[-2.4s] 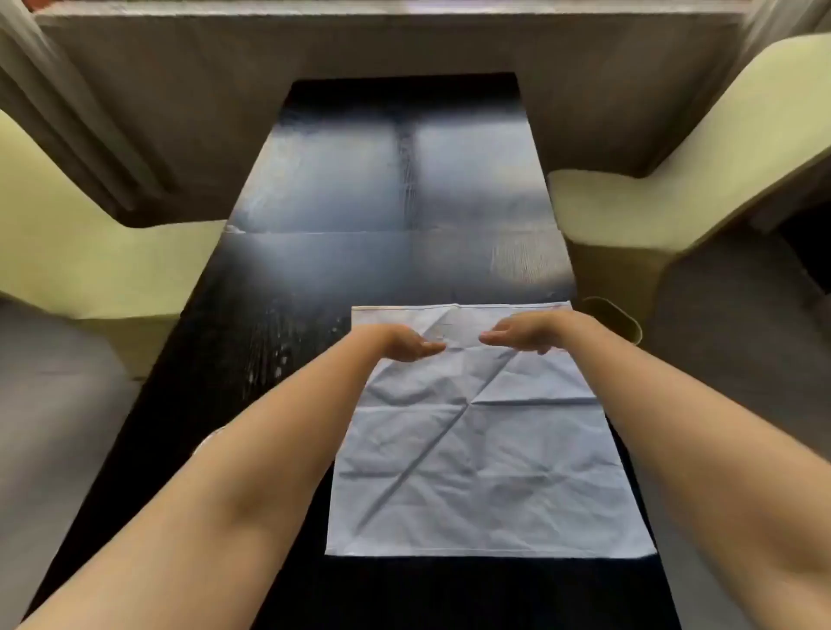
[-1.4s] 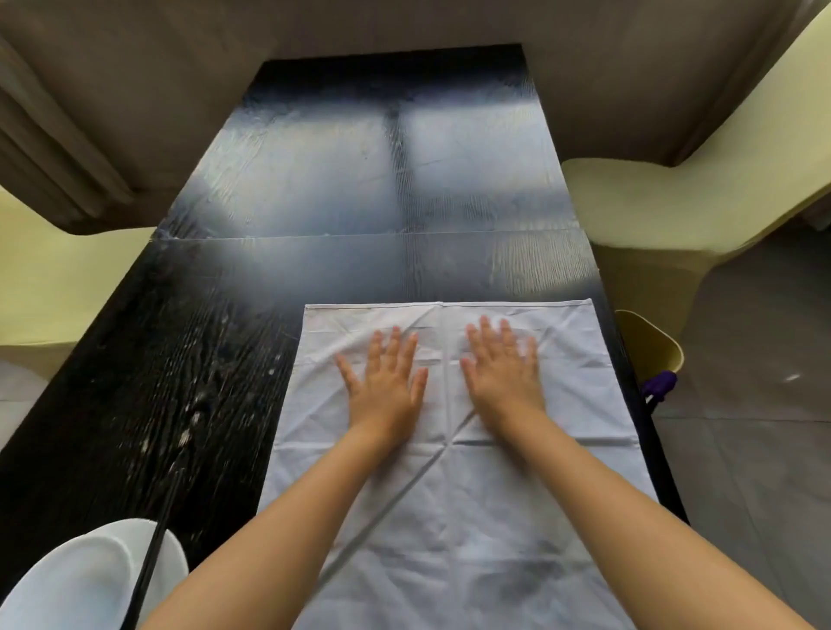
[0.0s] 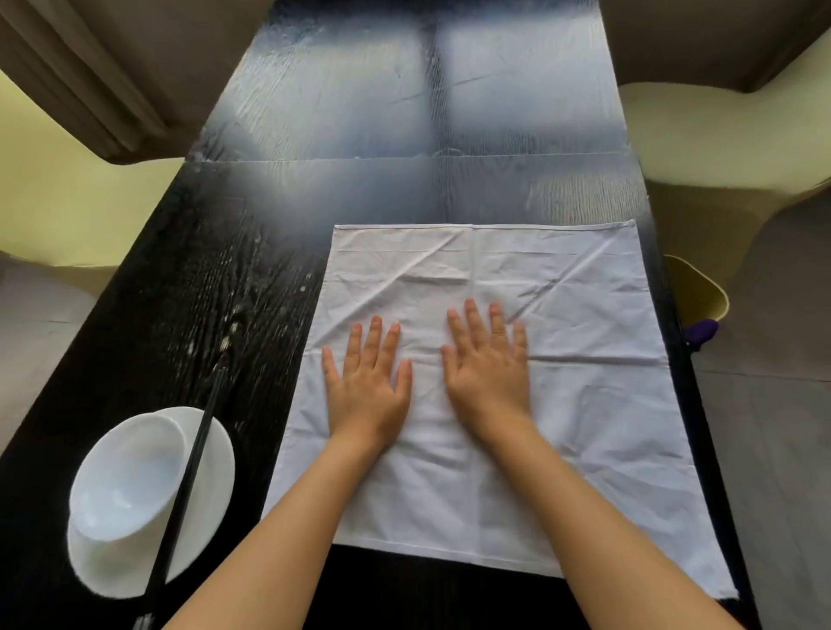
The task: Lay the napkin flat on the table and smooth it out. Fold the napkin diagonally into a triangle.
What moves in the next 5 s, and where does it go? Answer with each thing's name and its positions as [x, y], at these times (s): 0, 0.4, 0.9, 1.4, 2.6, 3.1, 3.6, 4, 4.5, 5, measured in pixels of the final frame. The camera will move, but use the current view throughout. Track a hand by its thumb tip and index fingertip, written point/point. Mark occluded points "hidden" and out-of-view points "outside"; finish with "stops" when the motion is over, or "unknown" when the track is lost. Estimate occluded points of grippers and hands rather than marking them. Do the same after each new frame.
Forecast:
white cloth napkin: [474, 377] [475, 382] [480, 380] [487, 386] [421, 316] [400, 318] [412, 316] [421, 305] [403, 300] [407, 312]
left hand: [406, 360]/[391, 319] [372, 371]/[351, 335] [376, 443]/[348, 400] [397, 445]/[364, 399] [347, 293]/[349, 286] [322, 291]/[325, 286] [383, 305]/[365, 273] [384, 309]/[365, 274] [467, 314]/[454, 276] [343, 427]/[316, 382]
right hand: [447, 346]/[455, 309] [561, 343]/[579, 305] [497, 446]/[502, 394] [616, 556]/[621, 460] [404, 203]/[405, 208] [367, 220]/[367, 226] [376, 236]/[373, 224] [457, 281]/[461, 244] [492, 259]/[500, 225] [460, 280]/[466, 242]

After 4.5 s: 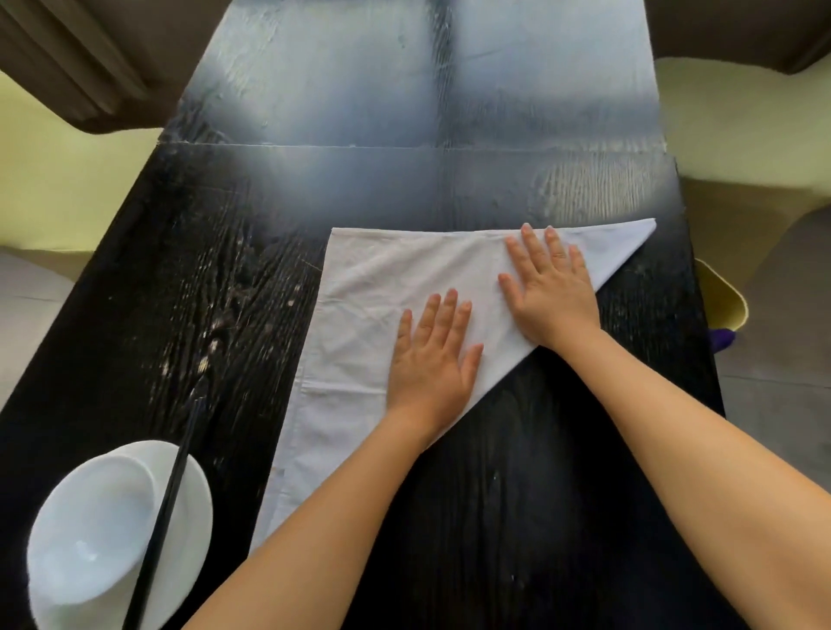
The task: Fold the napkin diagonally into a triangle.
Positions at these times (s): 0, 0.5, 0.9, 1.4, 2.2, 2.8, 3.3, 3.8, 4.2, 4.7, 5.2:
white cloth napkin: [403, 325] [411, 342] [414, 342] [403, 347] [405, 391] [431, 373] [434, 332] [429, 329] [442, 331] [432, 367] [453, 372]
left hand: [474, 343]/[460, 297] [332, 474]/[303, 418] [331, 474]/[303, 422] [328, 474]/[298, 420] outside/[344, 610] [296, 366]/[301, 354] [310, 297]/[308, 305] [318, 286]/[306, 285] [385, 334]/[382, 295] [414, 429]/[370, 385] [422, 469]/[407, 419]
right hand: [504, 276]/[514, 235] [467, 302]/[476, 257] [374, 333]/[360, 297] [392, 284]/[394, 246] [421, 544]/[383, 474] [473, 438]/[468, 437] [465, 379]/[469, 385] [467, 383]/[473, 385] [474, 393]/[483, 396] [520, 393]/[531, 389] [428, 452]/[428, 396]

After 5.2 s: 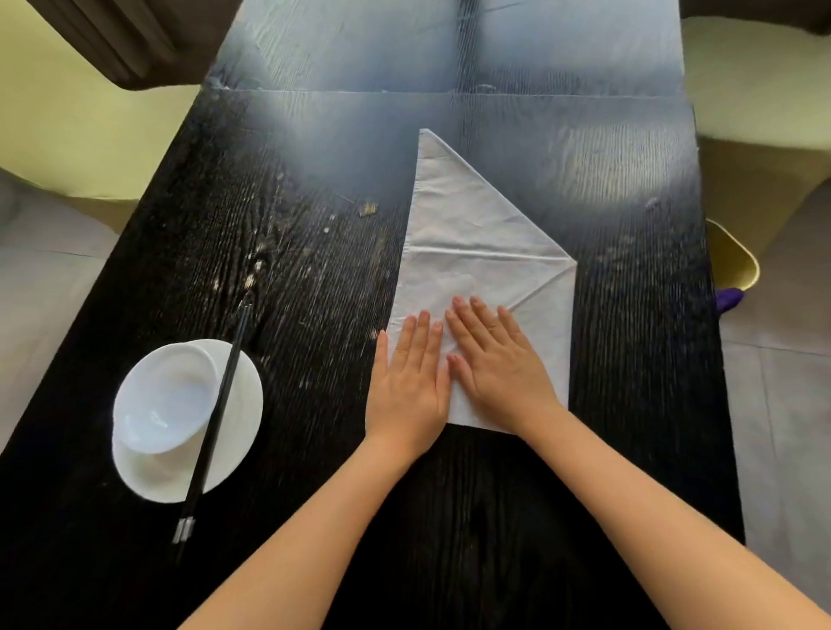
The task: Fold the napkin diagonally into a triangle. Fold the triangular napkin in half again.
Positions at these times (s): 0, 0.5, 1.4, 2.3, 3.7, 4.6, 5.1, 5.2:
white cloth napkin: [474, 286] [474, 296] [488, 329] [467, 350] [506, 381] [502, 389] [495, 407] [494, 406]
left hand: [443, 366]/[431, 330] [443, 366]/[428, 321] [494, 413]/[477, 364] [383, 262]/[378, 237] [479, 481]/[483, 460] [503, 426]/[475, 383] [488, 487]/[440, 441] [490, 494]/[444, 446]
right hand: [449, 354]/[450, 307] [536, 256]/[549, 219] [542, 381]/[560, 331] [498, 294]/[507, 252] [538, 331]/[548, 287] [506, 351]/[507, 305] [490, 292]/[482, 255] [490, 292]/[484, 252]

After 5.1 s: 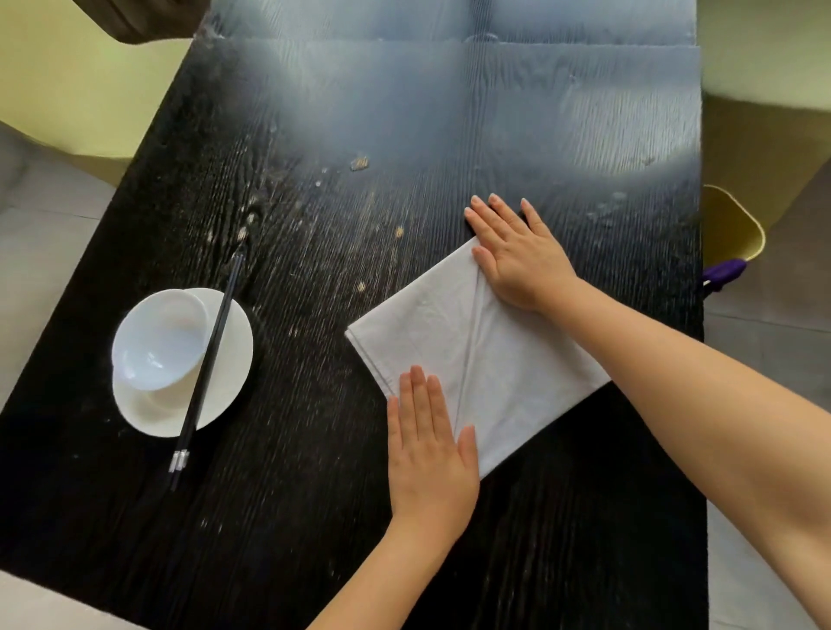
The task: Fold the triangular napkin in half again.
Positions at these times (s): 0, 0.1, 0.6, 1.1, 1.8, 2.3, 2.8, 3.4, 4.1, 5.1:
left hand: [464, 429]/[422, 388] [465, 435]/[425, 392] [457, 322]/[435, 278] [467, 338]/[454, 331] [476, 336]/[461, 336] [477, 334]/[468, 345] [479, 358]/[472, 380] [468, 381]/[482, 333] [463, 379]/[470, 339] [448, 391]/[459, 388]
right hand: [477, 247]/[472, 209] [478, 246]/[473, 207] [519, 227]/[519, 214] [485, 291]/[494, 287] [484, 299]/[489, 305] [480, 303]/[492, 309] [480, 282]/[495, 300] [483, 293]/[487, 249] [486, 257]/[488, 241] [484, 260]/[485, 239]

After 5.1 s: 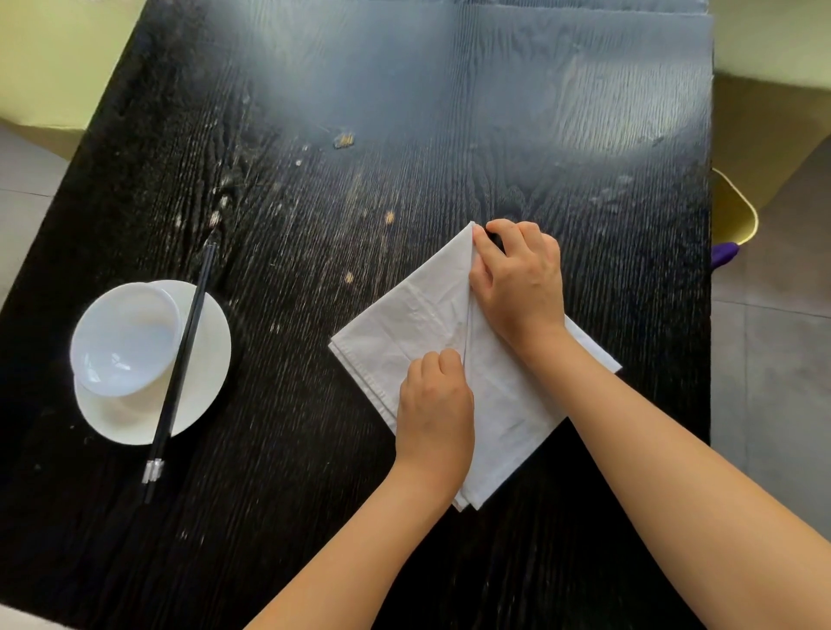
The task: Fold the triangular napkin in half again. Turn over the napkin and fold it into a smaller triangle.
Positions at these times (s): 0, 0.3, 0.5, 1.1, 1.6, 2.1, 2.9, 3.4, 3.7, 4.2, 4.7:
white cloth napkin: [474, 357] [473, 357] [473, 358] [474, 361] [472, 360] [470, 357] [468, 359] [466, 368] [464, 373] [463, 376] [455, 397]
left hand: [445, 391]/[456, 388] [459, 387]/[456, 373] [459, 390]/[448, 342] [463, 315]/[453, 270] [461, 369]/[439, 328] [473, 453]/[448, 453] [452, 471]/[447, 475] [428, 484]/[427, 467] [418, 509]/[424, 488] [404, 502]/[416, 449] [471, 246]/[484, 152]
right hand: [482, 249]/[482, 226] [482, 248]/[482, 225] [479, 248]/[480, 212] [476, 251]/[475, 216] [466, 255]/[462, 217] [468, 252]/[465, 214] [487, 337]/[500, 288] [458, 493]/[455, 482] [442, 536]/[444, 482] [456, 522]/[445, 523] [457, 227]/[460, 195]

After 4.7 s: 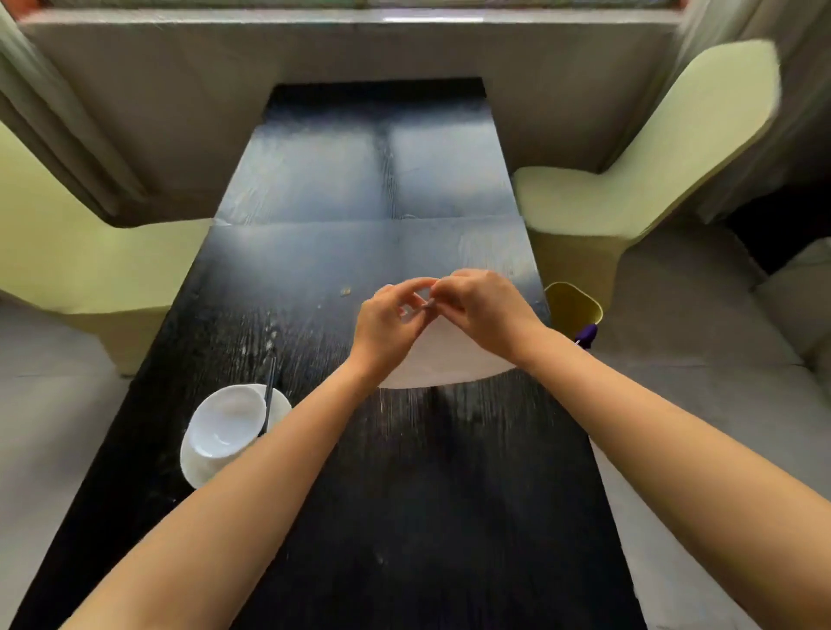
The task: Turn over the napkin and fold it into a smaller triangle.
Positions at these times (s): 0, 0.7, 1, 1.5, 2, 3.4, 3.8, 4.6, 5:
white cloth napkin: [441, 353] [452, 411] [441, 388] [442, 385] [442, 376] [439, 408] [444, 409] [420, 411] [407, 407]
left hand: [437, 305]/[435, 282] [423, 375]/[436, 365] [413, 345]/[418, 332] [443, 393]/[431, 361] [445, 404]/[441, 373] [382, 419]/[383, 396] [442, 423]/[428, 389] [409, 420]/[390, 379] [405, 408]/[388, 381]
right hand: [434, 298]/[431, 293] [447, 323]/[443, 327] [436, 316]/[434, 318] [435, 315]/[432, 316] [436, 309]/[433, 308] [430, 455]/[431, 446] [469, 393]/[464, 377] [464, 420]/[490, 395] [448, 443]/[451, 406]

